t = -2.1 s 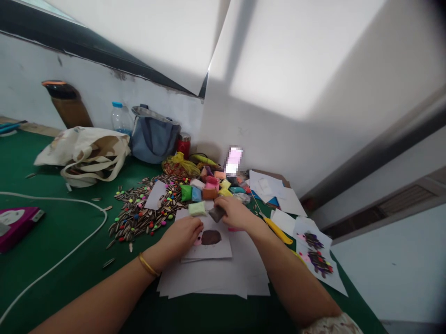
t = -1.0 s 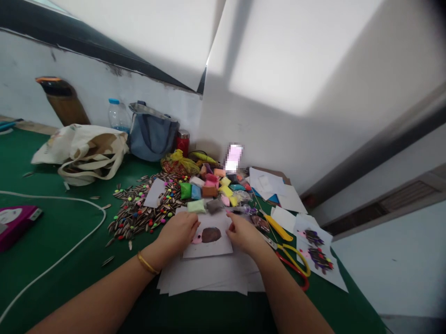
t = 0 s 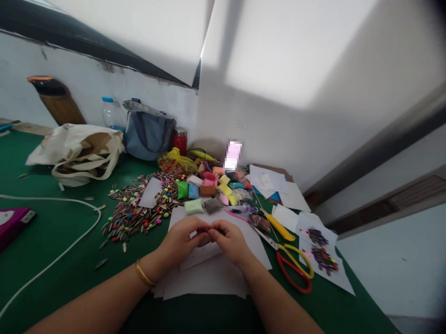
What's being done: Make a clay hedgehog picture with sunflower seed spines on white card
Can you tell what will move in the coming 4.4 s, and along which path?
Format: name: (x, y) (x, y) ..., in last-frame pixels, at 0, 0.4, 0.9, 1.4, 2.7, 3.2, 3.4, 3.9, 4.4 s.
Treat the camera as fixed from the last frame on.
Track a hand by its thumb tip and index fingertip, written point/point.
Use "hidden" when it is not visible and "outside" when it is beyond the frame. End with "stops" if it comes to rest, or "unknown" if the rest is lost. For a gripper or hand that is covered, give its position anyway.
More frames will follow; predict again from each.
small purple clay piece: (208, 227) (208, 229) (218, 223) (214, 225) (211, 226) (212, 224) (212, 224) (213, 220) (213, 219)
left hand: (208, 233)/(208, 231) (203, 229)/(205, 227) (194, 230)/(194, 229) (195, 231)/(207, 222) (196, 231)/(205, 226) (195, 231)/(205, 225) (195, 231)/(205, 225) (194, 230)/(206, 223) (195, 228)/(204, 222)
right hand: (209, 231)/(208, 233) (212, 232)/(212, 232) (222, 225)/(217, 222) (218, 224)/(213, 221) (222, 232)/(210, 226) (228, 231)/(214, 222) (227, 232)/(213, 223) (217, 223)/(213, 220) (216, 221)/(213, 220)

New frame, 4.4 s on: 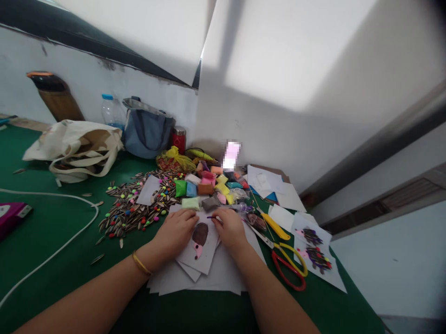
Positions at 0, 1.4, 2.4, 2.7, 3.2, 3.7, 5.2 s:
pink plastic clay knife: hidden (230, 213) (207, 214) (206, 215) (204, 220) (202, 221) (211, 216)
left hand: (192, 226)/(201, 220) (197, 223)/(199, 222) (195, 221)/(193, 218) (190, 217)/(194, 214) (194, 222)/(200, 208) (193, 220)/(200, 207) (191, 220)/(198, 213)
right hand: (213, 219)/(210, 218) (235, 217)/(234, 217) (217, 218)/(210, 215) (215, 219)/(211, 218) (211, 226)/(206, 221) (210, 227)/(204, 223) (217, 222)/(211, 217)

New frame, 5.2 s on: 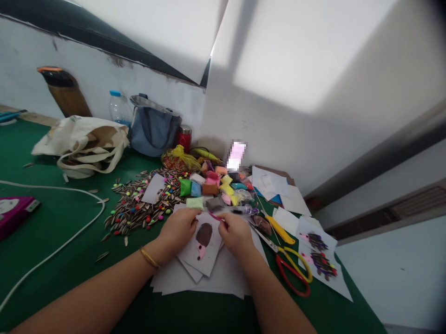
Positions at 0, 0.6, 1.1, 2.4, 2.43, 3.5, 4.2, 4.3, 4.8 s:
pink plastic clay knife: (215, 216) (217, 217) (230, 219) (236, 220) stops
left hand: (195, 220)/(202, 213) (201, 220)/(203, 219) (198, 215)/(199, 213) (201, 224)/(204, 226) stops
right hand: (222, 223)/(215, 218) (226, 222)/(220, 219) (234, 222)/(229, 212) (216, 236)/(214, 235) (216, 237)/(214, 235) (220, 231)/(216, 233) (225, 219)/(222, 210) (226, 218)/(221, 211) (226, 237)/(214, 228)

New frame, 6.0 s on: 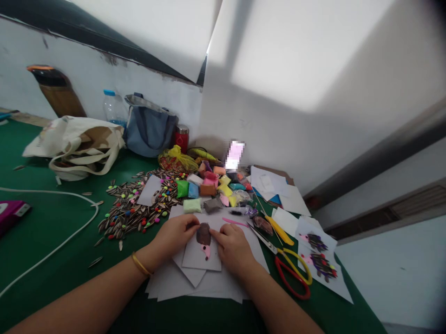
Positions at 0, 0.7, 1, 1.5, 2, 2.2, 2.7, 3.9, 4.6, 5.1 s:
left hand: (198, 227)/(199, 229) (198, 227)/(199, 229) (198, 226)/(200, 229) (198, 226)/(199, 229) (202, 230)/(203, 230) (206, 236)/(207, 234) (200, 233)/(203, 233) (200, 247)/(210, 224) (196, 256)/(209, 220) (198, 255)/(210, 220)
right hand: (222, 242)/(210, 231) (225, 240)/(212, 229) (225, 239)/(213, 230) (225, 238)/(214, 232) (217, 237)/(210, 228) (212, 237)/(208, 234) (217, 241)/(216, 242) (217, 247)/(211, 243) (217, 247)/(208, 241) (215, 244)/(218, 243)

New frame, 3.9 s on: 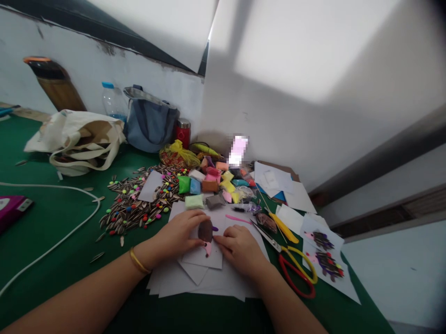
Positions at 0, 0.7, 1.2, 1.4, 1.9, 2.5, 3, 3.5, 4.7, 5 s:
left hand: (202, 243)/(212, 220) (198, 253)/(211, 216) (199, 251)/(212, 217) (198, 252)/(211, 217) (198, 252)/(212, 217) (198, 253)/(211, 217) (198, 253)/(211, 217) (198, 252)/(211, 216) (195, 247)/(209, 214) (200, 240)/(209, 217)
right hand: (219, 244)/(213, 240) (219, 244)/(210, 238) (217, 240)/(220, 240) (218, 239)/(220, 240) (218, 242)/(211, 237) (224, 249)/(216, 239) (224, 248)/(216, 239) (221, 251)/(212, 238) (236, 227)/(229, 217) (239, 224)/(233, 218)

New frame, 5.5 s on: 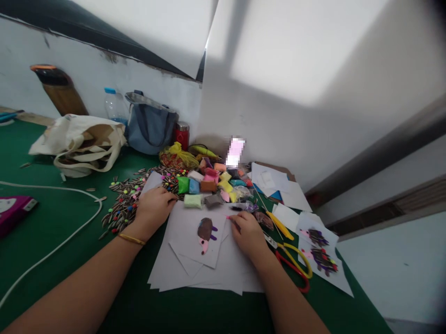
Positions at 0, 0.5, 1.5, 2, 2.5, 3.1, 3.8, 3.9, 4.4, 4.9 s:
left hand: (175, 198)/(174, 199) (208, 229)/(209, 231) (193, 221)/(204, 213) (193, 222)/(203, 213) (195, 221)/(203, 213) (195, 241)/(205, 211) stops
right hand: (234, 222)/(229, 217) (216, 233)/(212, 228) (223, 232)/(223, 234) (223, 232)/(223, 235) (224, 232)/(223, 234) (225, 239)/(224, 241) (223, 240)/(222, 242) (223, 239)/(223, 242) (224, 239)/(222, 242) (239, 219)/(240, 224)

